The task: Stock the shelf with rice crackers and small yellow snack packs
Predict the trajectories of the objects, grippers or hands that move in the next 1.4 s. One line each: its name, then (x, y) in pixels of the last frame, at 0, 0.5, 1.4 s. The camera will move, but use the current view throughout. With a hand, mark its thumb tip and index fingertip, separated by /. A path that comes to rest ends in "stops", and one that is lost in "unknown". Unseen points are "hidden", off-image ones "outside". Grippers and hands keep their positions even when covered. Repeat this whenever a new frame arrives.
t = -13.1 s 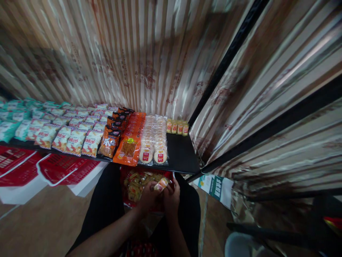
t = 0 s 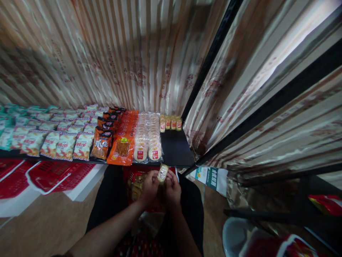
left hand: (158, 179)/(160, 175) (160, 177)/(162, 173) (164, 167)/(166, 171)

